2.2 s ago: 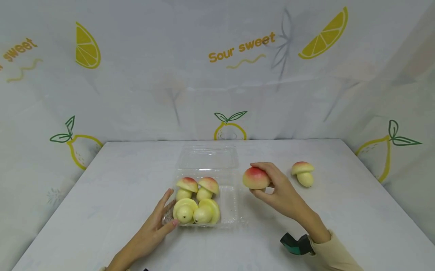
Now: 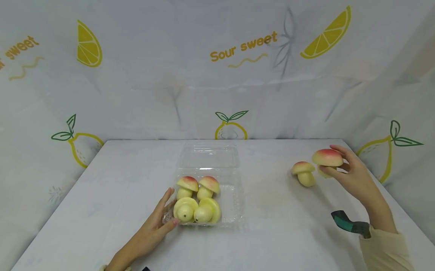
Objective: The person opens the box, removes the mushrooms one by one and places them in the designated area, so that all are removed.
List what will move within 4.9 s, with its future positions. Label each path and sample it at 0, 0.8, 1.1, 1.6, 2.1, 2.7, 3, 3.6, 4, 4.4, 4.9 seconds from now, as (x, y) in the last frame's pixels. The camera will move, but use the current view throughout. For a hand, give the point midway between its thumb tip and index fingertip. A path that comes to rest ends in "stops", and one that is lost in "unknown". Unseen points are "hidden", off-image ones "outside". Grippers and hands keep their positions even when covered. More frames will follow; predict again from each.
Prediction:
pale yellow mushroom with red cap: (327, 162) (332, 164) (333, 166) (325, 171) stops
right hand: (333, 157) (340, 159) (341, 163) (338, 166) (337, 169) (338, 168) (339, 168) (342, 166) (339, 163) (330, 160) (306, 163)

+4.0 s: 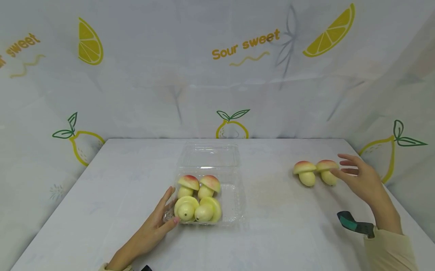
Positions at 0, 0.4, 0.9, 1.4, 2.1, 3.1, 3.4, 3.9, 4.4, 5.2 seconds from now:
right hand: (341, 162) (332, 160) (308, 162) (289, 167) (266, 180) (243, 197) (237, 198) (220, 206) (216, 208) (216, 208)

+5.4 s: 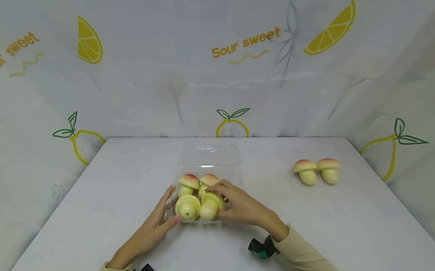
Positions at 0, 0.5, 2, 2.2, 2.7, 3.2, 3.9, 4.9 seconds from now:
pale yellow mushroom with red cap: (211, 205) (213, 203) (216, 196) (219, 192) (232, 185) (239, 180) (254, 172) (269, 168)
right hand: (216, 204) (219, 202) (216, 193) (220, 190) (230, 181) (237, 177) (254, 169) (270, 164)

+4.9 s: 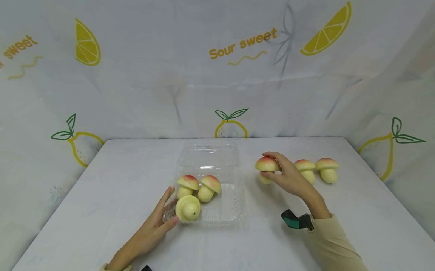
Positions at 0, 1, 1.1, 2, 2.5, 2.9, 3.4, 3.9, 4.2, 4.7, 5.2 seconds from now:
pale yellow mushroom with red cap: (267, 169) (271, 172) (272, 172) (277, 171) (280, 171) stops
right hand: (268, 164) (274, 167) (275, 167) (281, 167) (285, 167) (287, 167) (290, 167) (287, 167) (279, 166) (266, 167) (249, 175)

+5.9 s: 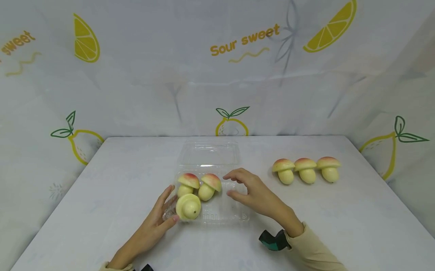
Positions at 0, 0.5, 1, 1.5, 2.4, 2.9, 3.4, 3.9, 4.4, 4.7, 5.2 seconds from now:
pale yellow mushroom with red cap: (209, 186) (209, 186) (209, 186) (208, 187) (212, 195) (213, 196) (214, 192) (215, 191) (223, 186) (230, 185) (243, 186)
right hand: (231, 187) (226, 188) (217, 186) (212, 185) (210, 193) (211, 193) (213, 189) (213, 190) (221, 186) (229, 184) (242, 186)

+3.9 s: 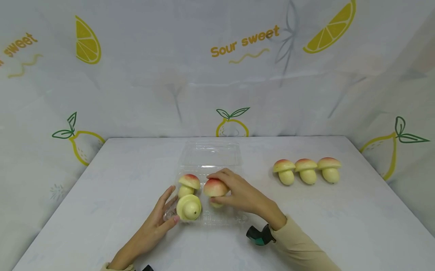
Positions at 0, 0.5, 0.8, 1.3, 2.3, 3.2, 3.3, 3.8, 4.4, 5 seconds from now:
pale yellow mushroom with red cap: (215, 191) (223, 187) (231, 185) (243, 187) (269, 195) (289, 199) (291, 199) stops
right hand: (214, 190) (221, 186) (229, 185) (242, 186) (269, 192) (288, 195) (290, 196) (296, 197) (296, 193) (298, 191)

